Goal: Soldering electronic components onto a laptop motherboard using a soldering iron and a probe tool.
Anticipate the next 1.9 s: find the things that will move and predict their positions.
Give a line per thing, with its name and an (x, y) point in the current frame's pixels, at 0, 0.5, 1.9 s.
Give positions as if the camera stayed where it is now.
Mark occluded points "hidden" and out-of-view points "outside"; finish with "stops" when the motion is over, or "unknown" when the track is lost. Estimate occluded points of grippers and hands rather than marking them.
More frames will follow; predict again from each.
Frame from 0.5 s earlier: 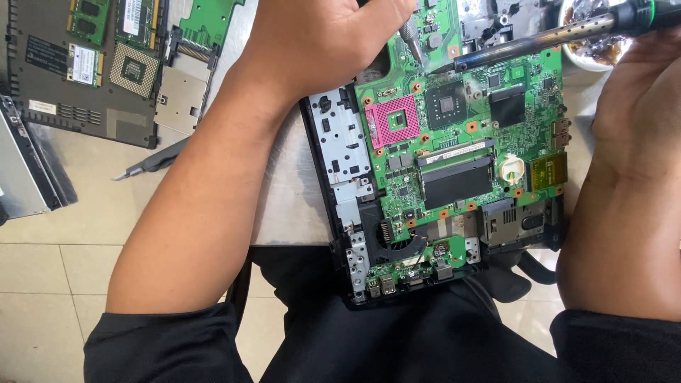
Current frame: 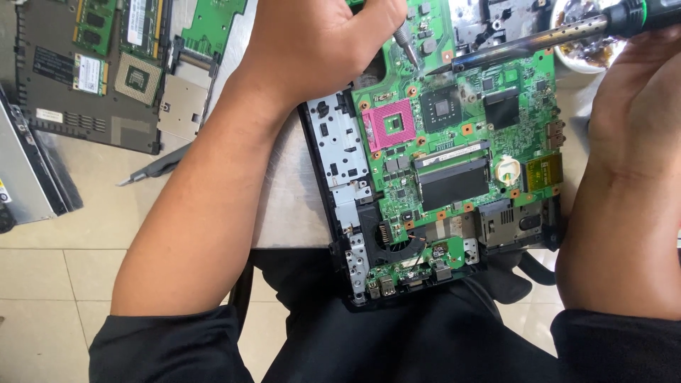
green-handled screwdriver probe: (402, 37) outside outside

